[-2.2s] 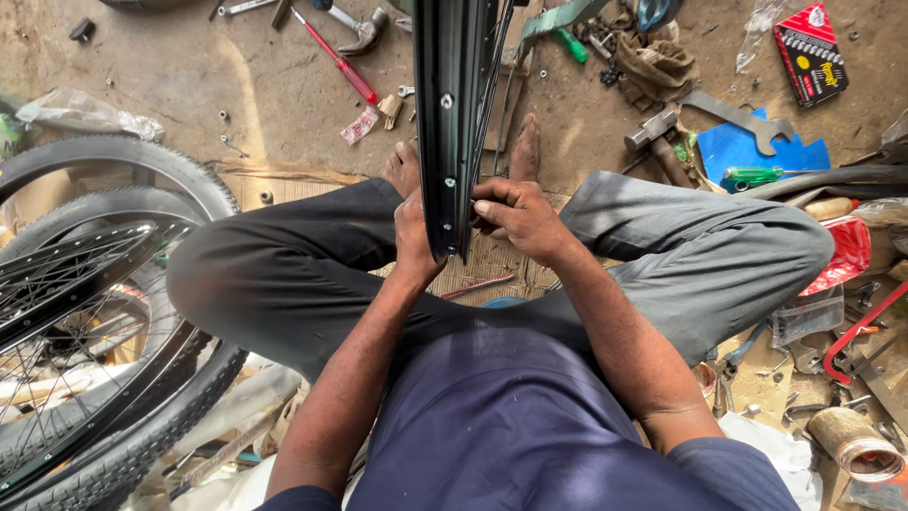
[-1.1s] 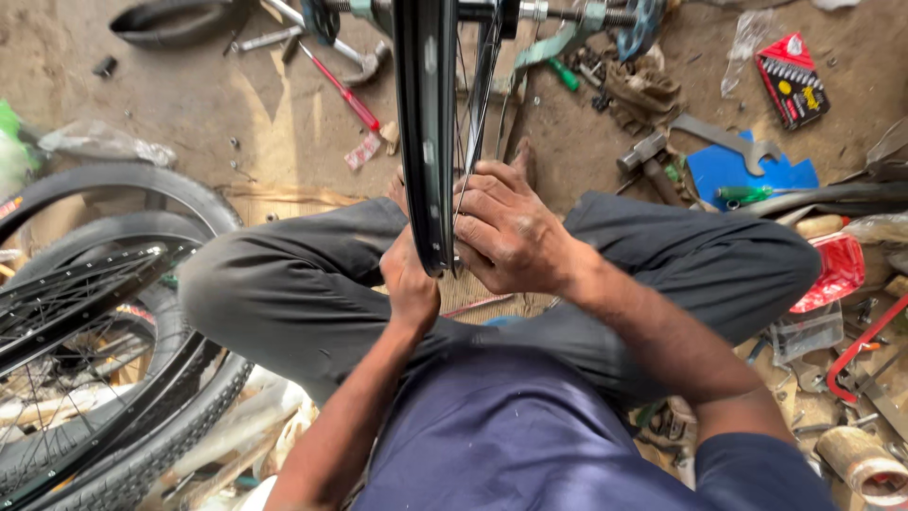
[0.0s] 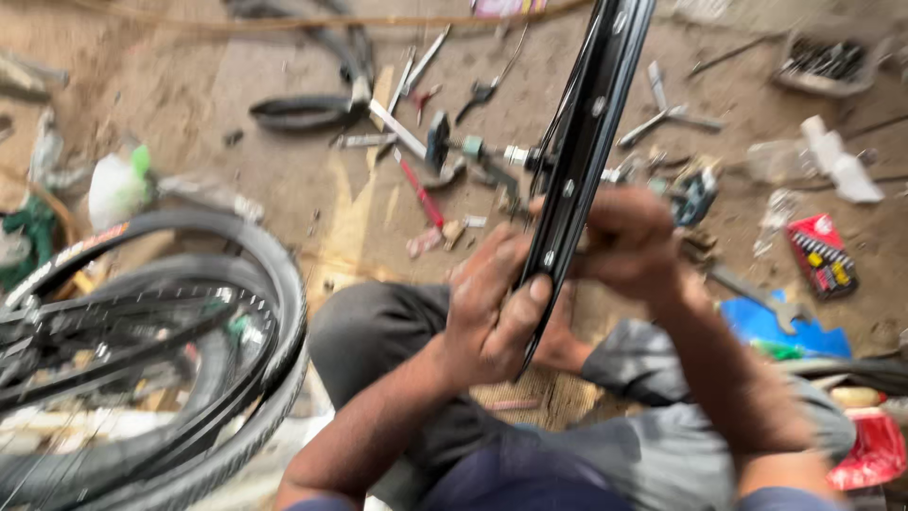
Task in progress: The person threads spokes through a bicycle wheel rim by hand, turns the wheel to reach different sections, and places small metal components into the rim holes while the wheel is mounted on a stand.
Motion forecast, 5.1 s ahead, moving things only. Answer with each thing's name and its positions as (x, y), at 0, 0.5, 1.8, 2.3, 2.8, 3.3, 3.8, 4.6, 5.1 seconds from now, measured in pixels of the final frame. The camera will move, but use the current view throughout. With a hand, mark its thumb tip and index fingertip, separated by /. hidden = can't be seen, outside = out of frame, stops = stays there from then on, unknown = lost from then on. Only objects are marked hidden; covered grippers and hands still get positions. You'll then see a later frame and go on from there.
black spoked bicycle wheel without tire: (579, 156) (573, 165) (592, 188) (588, 189) (576, 187) (575, 192) (589, 187) (576, 189) (573, 190)
left hand: (541, 286)/(551, 244) (528, 282)/(516, 230) (547, 310)/(551, 246) (550, 301)/(542, 246) (544, 299)/(536, 245) (530, 290)/(528, 238) (544, 317)/(537, 276) (536, 304)/(530, 253) (543, 299)/(540, 250)
right hand: (550, 270)/(543, 208) (538, 251)/(545, 202) (604, 229)/(612, 216) (573, 233)/(573, 215) (580, 255)/(563, 225) (580, 210)/(569, 194) (563, 167)/(598, 152) (551, 262)/(555, 244) (571, 284)/(558, 256)

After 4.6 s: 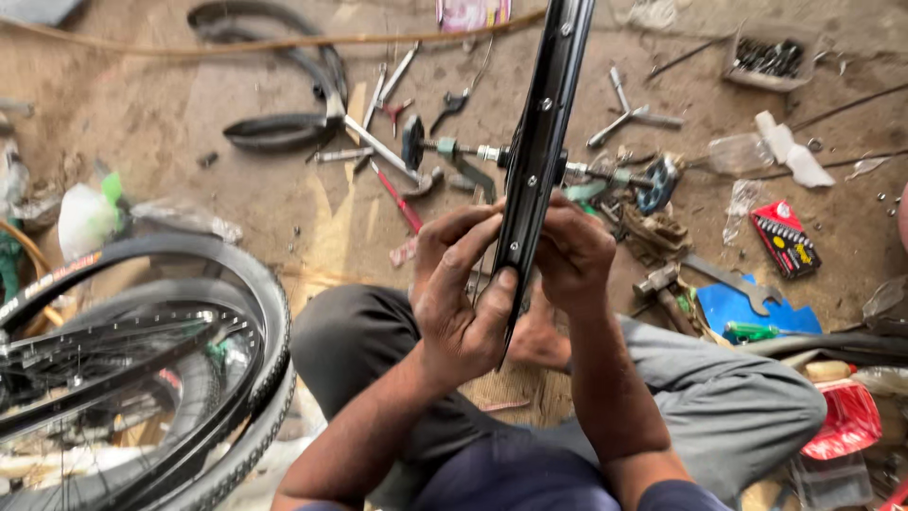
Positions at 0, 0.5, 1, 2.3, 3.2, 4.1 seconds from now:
black spoked bicycle wheel without tire: (536, 156) (534, 157) (521, 160) (514, 159) (525, 155) (532, 154)
left hand: (507, 265)/(496, 215) (513, 260)/(506, 212) (490, 259)/(490, 208) (500, 235)/(488, 193) (503, 258)/(496, 231) (490, 258)/(495, 227)
right hand: (522, 234)/(524, 216) (542, 252)/(528, 227) (498, 226)/(487, 220) (522, 212)/(500, 199) (532, 194)/(499, 176) (560, 223)/(544, 209)

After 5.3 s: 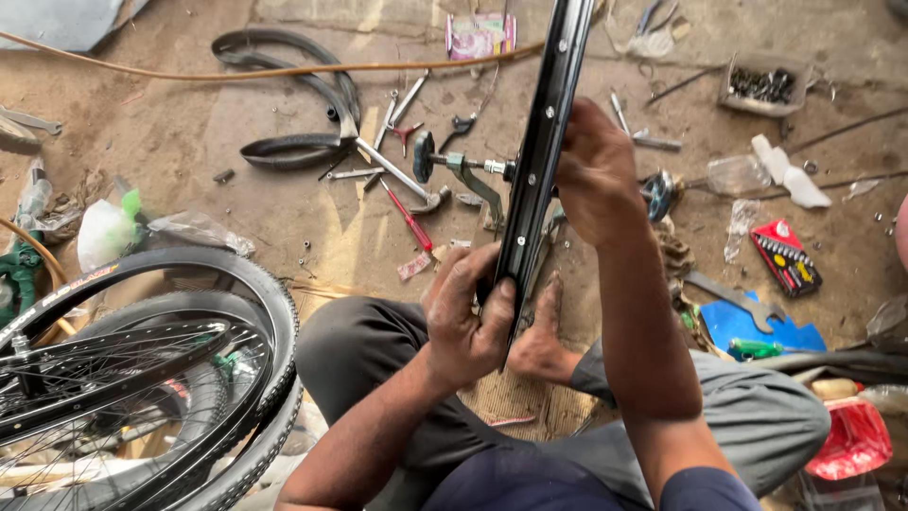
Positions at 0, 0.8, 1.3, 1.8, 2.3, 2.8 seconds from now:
black spoked bicycle wheel without tire: (535, 168) (546, 166) (546, 168) (525, 161) (512, 199) (520, 206)
small metal spoke wrench: hidden (557, 240) (580, 246) (595, 249) (588, 290) (555, 312)
left hand: (506, 277)/(502, 239) (514, 268)/(506, 238) (522, 262)/(505, 226) (558, 70)/(572, 59) (468, 276)/(462, 281) (495, 228)/(491, 238)
right hand: (548, 141)/(553, 114) (518, 249)/(527, 201) (504, 221)/(546, 221) (615, 237)/(604, 240) (603, 274)/(601, 273) (553, 298)/(552, 296)

